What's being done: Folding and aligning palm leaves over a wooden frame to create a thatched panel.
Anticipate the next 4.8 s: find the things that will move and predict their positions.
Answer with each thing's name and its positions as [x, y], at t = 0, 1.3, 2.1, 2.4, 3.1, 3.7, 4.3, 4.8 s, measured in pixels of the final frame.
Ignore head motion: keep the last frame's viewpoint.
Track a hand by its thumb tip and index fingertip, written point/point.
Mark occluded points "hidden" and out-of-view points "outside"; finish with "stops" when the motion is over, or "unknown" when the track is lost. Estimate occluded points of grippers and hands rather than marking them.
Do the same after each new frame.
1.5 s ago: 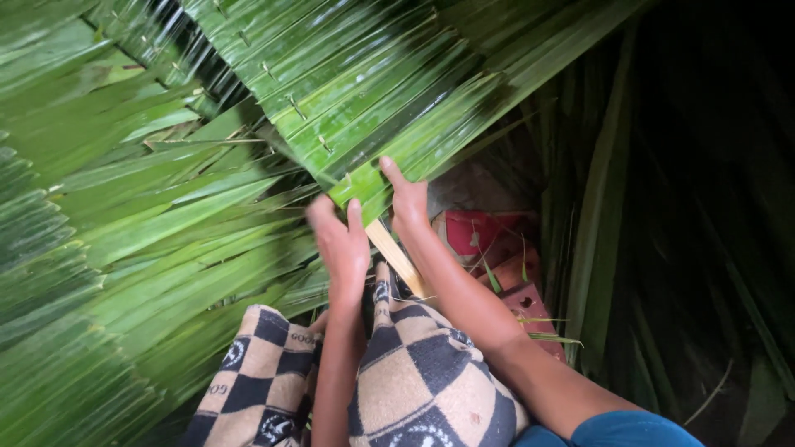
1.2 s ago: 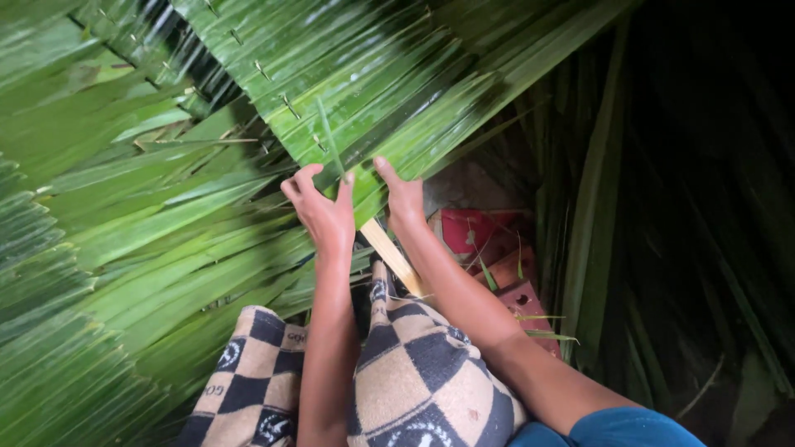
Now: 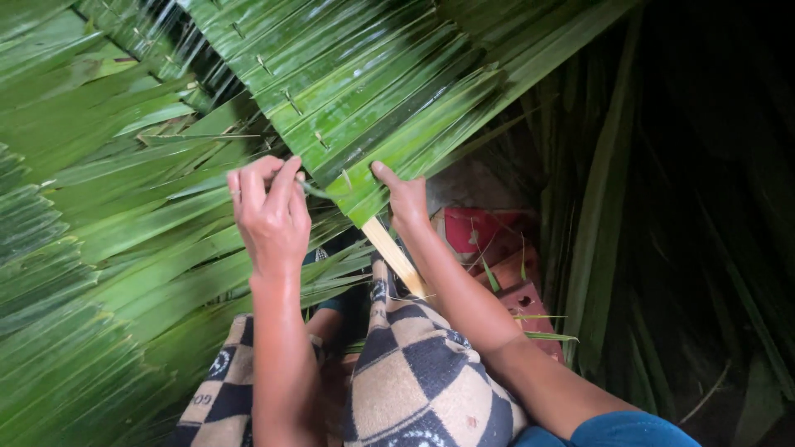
thin green stitching strip: [316, 190] [339, 187] [351, 191] [354, 193] [357, 180] [358, 179] [354, 178] [352, 176]
left hand: [298, 167]/[301, 161] [314, 191]/[325, 181] [343, 182]/[342, 191] [343, 180]/[342, 191] [348, 183]/[351, 183] [349, 182]/[350, 187] [328, 199]/[323, 187] [362, 202]/[355, 195]
right hand: [389, 180]/[403, 174] [387, 180]/[402, 173] [389, 177]/[401, 174] [386, 174]/[398, 171] [377, 174]/[389, 167] [373, 166]/[387, 157] stops

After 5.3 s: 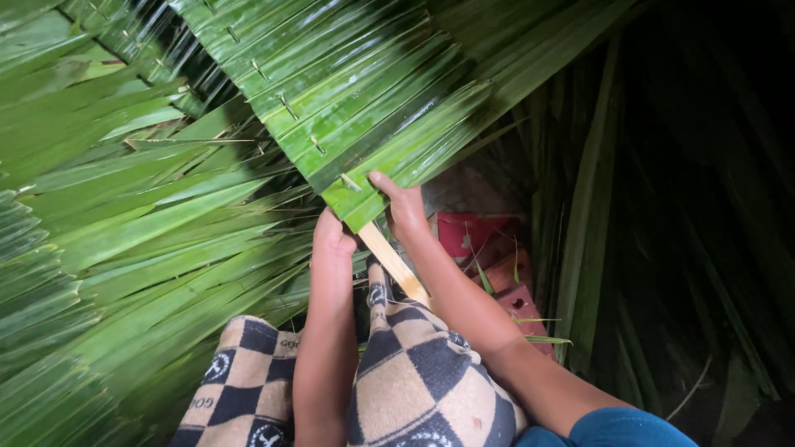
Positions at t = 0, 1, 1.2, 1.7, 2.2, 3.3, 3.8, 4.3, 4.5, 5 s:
thin green stitching strip: [349, 184] [351, 183] [352, 183] [353, 183] [352, 185] [353, 192] [351, 187] [352, 187] [351, 191] [373, 230]
left hand: [354, 183]/[360, 180] [360, 189]/[365, 184] [359, 193]/[365, 187] [362, 189]/[367, 184] [363, 194]/[368, 186] [366, 193]/[371, 184] [372, 202]/[376, 192] [342, 220]/[346, 214] [355, 216]/[352, 211] [375, 254]/[368, 254]
right hand: [367, 177]/[383, 164] [367, 174]/[386, 160] [368, 175]/[387, 161] [372, 173]/[392, 161] [372, 174]/[391, 162] [376, 180]/[394, 170] [374, 180]/[391, 169] [387, 192]/[401, 184] [389, 188]/[405, 180] [378, 181]/[393, 171]

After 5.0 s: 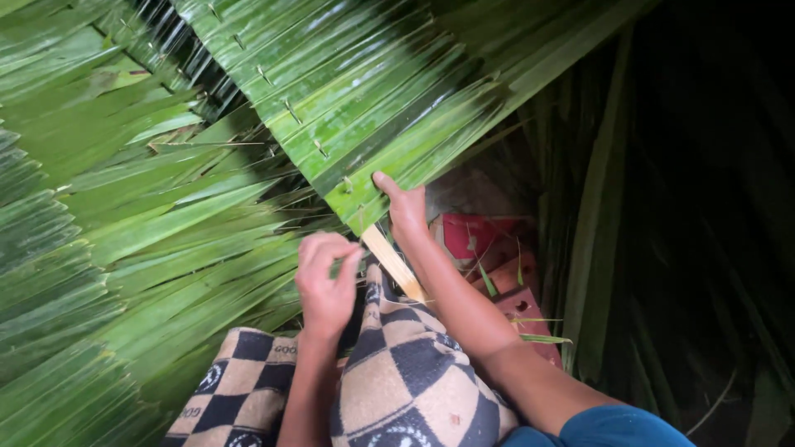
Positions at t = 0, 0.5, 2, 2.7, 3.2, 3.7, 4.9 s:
thatched palm leaf panel on wooden slat: [350, 102] [349, 99] [261, 143] [250, 151] [228, 138] outside [287, 71]
thin green stitching strip: [358, 223] [349, 216] [332, 221] [330, 221] hidden hidden [320, 221]
left hand: [362, 247]/[355, 247] [358, 227]/[375, 239] [327, 209]/[351, 206] [346, 207]/[360, 217] [348, 216]/[356, 230] outside [323, 197]/[337, 202]
right hand: [379, 180]/[394, 171] [380, 184]/[393, 178] [358, 173]/[356, 212] [347, 191]/[352, 230] [348, 188]/[345, 224] [461, 285]/[462, 267] [334, 221]/[324, 203]

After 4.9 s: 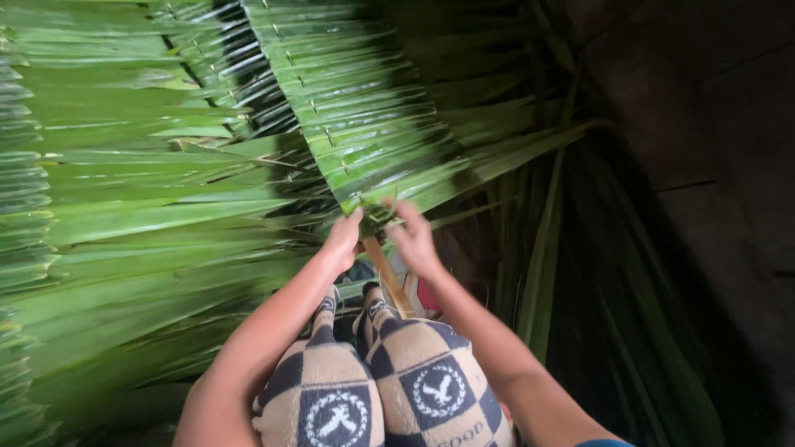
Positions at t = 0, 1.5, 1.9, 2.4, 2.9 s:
thatched palm leaf panel on wooden slat: [358, 109] [356, 90] [355, 105] [358, 115] [355, 104]
thin green stitching strip: [379, 214] [384, 189] [384, 186] [384, 192] [376, 196]
left hand: [364, 206]/[365, 217] [391, 195]/[394, 213] [350, 190]/[337, 183] [359, 195]/[353, 197] [360, 192]/[353, 189]
right hand: [391, 216]/[387, 200] [393, 185]/[374, 170] [397, 169]/[386, 163] [377, 177]/[375, 177] [377, 186]/[372, 178]

